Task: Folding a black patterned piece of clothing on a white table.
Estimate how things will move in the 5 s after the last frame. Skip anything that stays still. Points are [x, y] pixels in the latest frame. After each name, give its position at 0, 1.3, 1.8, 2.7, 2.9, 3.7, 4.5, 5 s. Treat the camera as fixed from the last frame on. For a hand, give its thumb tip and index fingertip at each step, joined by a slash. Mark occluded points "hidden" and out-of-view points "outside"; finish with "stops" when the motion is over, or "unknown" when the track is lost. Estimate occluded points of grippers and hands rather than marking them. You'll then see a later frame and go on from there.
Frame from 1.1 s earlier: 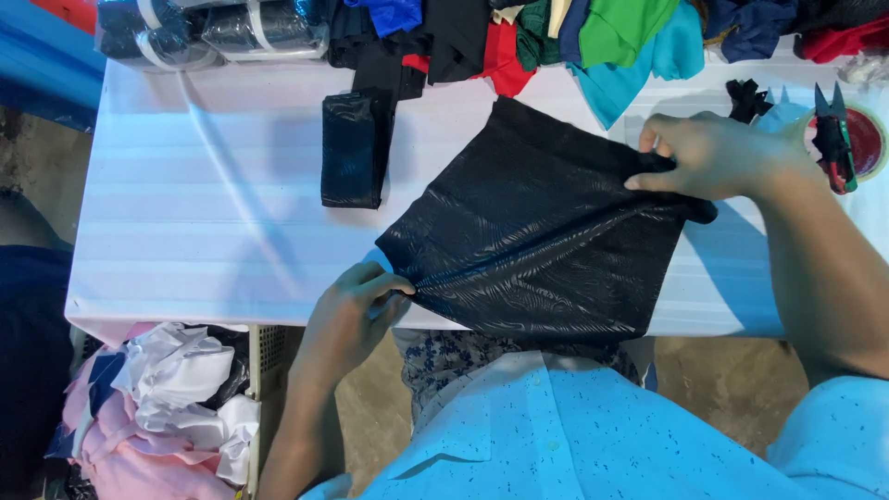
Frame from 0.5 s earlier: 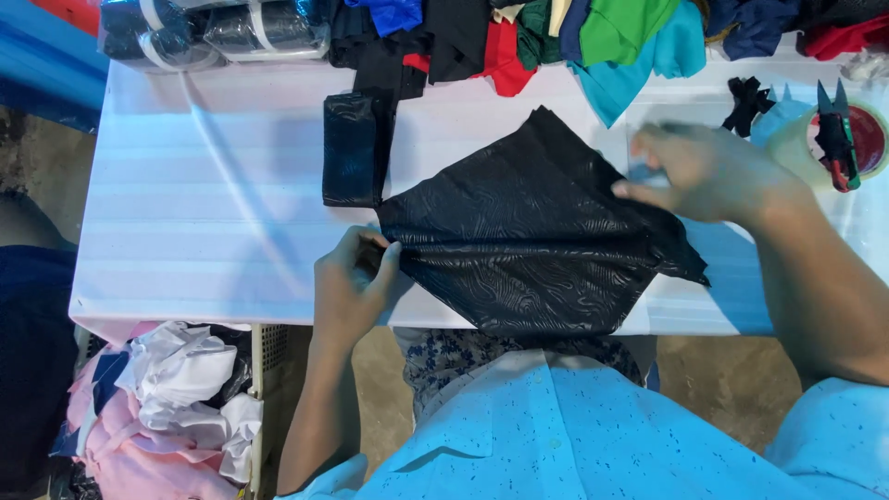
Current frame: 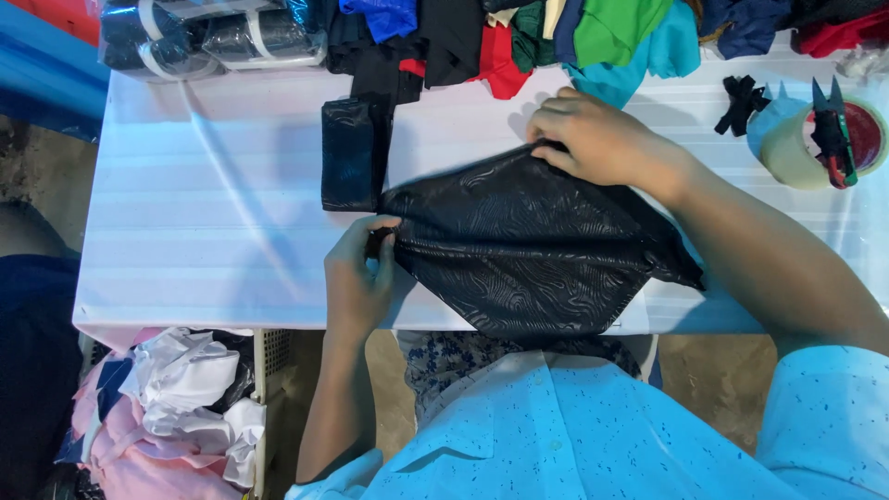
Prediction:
black patterned cloth: [535, 243] [552, 194] [547, 207] [551, 215] stops
left hand: [386, 236]/[396, 222] [478, 297]/[477, 291] [468, 316]/[462, 297] [458, 103]/[457, 95] [453, 100]/[458, 76] [465, 109]/[472, 105] [469, 115]/[473, 117] [458, 120]/[474, 112]
right hand: [536, 156]/[535, 141] [616, 242]/[648, 233] [618, 255]/[639, 237] [566, 133]/[570, 123] [568, 135]/[571, 118] [565, 97]/[566, 79] [592, 96]/[584, 85] [564, 116]/[558, 97]

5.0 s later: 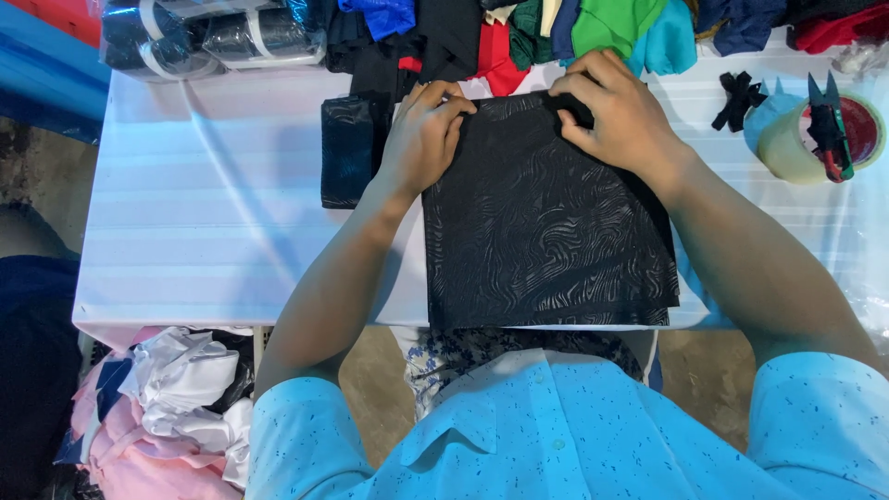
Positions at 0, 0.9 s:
left hand: [455, 115]/[471, 108] [445, 108]/[455, 100]
right hand: [560, 111]/[554, 92] [609, 90]/[600, 86]

